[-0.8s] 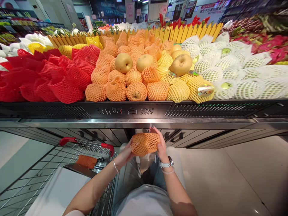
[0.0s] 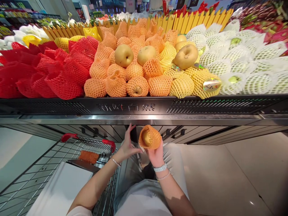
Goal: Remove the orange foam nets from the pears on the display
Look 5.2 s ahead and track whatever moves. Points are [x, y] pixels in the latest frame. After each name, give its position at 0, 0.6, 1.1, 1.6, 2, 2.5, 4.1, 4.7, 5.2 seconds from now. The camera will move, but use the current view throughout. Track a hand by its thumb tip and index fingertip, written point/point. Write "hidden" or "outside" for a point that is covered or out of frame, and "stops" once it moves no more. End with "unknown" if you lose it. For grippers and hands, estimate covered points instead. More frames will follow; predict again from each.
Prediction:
pear wrapped in orange foam net: [150, 138] [141, 140] [141, 141] [144, 144] [143, 140] [148, 141] [144, 141] [134, 134] [145, 136]
left hand: [142, 152]/[133, 126] [143, 147]/[140, 138] [134, 134]/[142, 136] [137, 136]/[145, 138] [134, 135]/[142, 135] [142, 140]/[143, 137] [136, 134]/[142, 135] [129, 130]/[136, 129] [138, 147]/[129, 124]
right hand: [160, 137]/[149, 132] [152, 139]/[150, 131] [141, 149]/[142, 132] [140, 153]/[144, 134] [152, 148]/[155, 135] [162, 138]/[153, 132] unknown

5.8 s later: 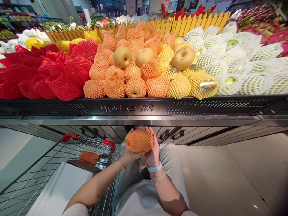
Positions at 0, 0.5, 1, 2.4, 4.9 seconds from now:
pear wrapped in orange foam net: [140, 140] [146, 143] [148, 137] [130, 129] hidden
left hand: [144, 152]/[133, 129] [148, 165]/[138, 131] [148, 149]/[144, 136] [131, 139]/[132, 129] [144, 142]/[144, 138]
right hand: [155, 133]/[150, 128] [149, 139]/[144, 133] [157, 135]/[148, 129] [138, 144]/[131, 130] unknown

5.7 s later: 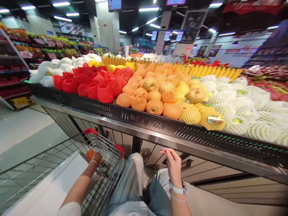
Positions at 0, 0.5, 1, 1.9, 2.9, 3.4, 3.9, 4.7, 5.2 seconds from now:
orange foam net sleeve: [93, 156] [111, 153] [160, 138] [164, 146] [157, 147] [156, 151] [159, 159] [150, 147] [158, 151]
left hand: [101, 160]/[102, 159] [108, 146]/[110, 146] [158, 159]/[167, 158] [161, 158]/[167, 152] [151, 146]/[152, 146] [152, 145]/[151, 149] [157, 150]/[156, 152] [148, 140]/[146, 144] [151, 142]/[150, 146]
right hand: [166, 149]/[162, 150] [164, 152]/[160, 151] [159, 159]/[164, 148] [164, 154]/[166, 150] [166, 151]/[164, 151] [167, 150]/[163, 151] [169, 151]/[164, 152] [168, 156]/[163, 156] [158, 155]/[159, 149]

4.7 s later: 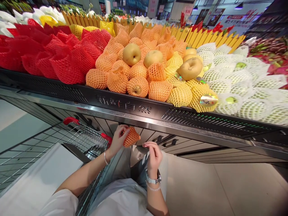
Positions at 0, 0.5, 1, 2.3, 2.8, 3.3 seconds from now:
orange foam net sleeve: [131, 137] [141, 141] [139, 138] [128, 126] [130, 131] [136, 139]
round yellow pear: [131, 54] [131, 54] [131, 54] hidden [156, 138] [150, 139]
left hand: [129, 130]/[127, 134] [131, 133]/[132, 136] [136, 146]/[139, 136] [126, 132]/[124, 123] [128, 131]/[129, 126] [139, 146]/[140, 133]
right hand: [151, 146]/[145, 147] [141, 144]/[142, 138] [146, 140]/[147, 134] unknown

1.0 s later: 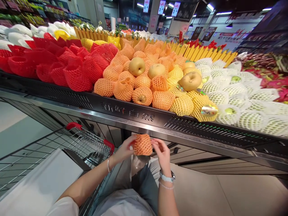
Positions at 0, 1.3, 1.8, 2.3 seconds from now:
orange foam net sleeve: [143, 145] [131, 132] [133, 137] [139, 146]
round yellow pear: [137, 67] hidden [160, 145] [153, 145]
left hand: [140, 152]/[142, 142] [129, 138]/[128, 129] [131, 137]/[132, 133] [143, 153]/[143, 139]

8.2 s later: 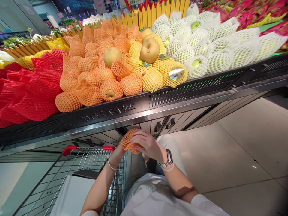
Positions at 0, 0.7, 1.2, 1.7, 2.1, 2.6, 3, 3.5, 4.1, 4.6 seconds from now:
orange foam net sleeve: [130, 141] [131, 136] [131, 133] [131, 131] [137, 134] [142, 139] [140, 138] [136, 136] [142, 134] [132, 138]
round yellow pear: [132, 140] [133, 135] [132, 133] [130, 132] [135, 135] [140, 139] [139, 138] [136, 136] [142, 133] [134, 138]
left hand: [128, 137]/[130, 136] [130, 135]/[134, 131] [129, 136]/[127, 130] [127, 134]/[127, 129] [131, 138]/[130, 131] [137, 142]/[135, 133] [136, 141]/[133, 132] [133, 137]/[131, 131] [141, 146]/[133, 129] [132, 138]/[130, 133]
right hand: [133, 147]/[130, 144] [133, 149]/[136, 130] [132, 144]/[139, 128] [145, 133]/[144, 130] [160, 130]/[154, 120] [152, 133]/[146, 131] [158, 132]/[147, 124] [147, 130]/[142, 128] [147, 128]/[140, 128] [142, 133]/[137, 131]

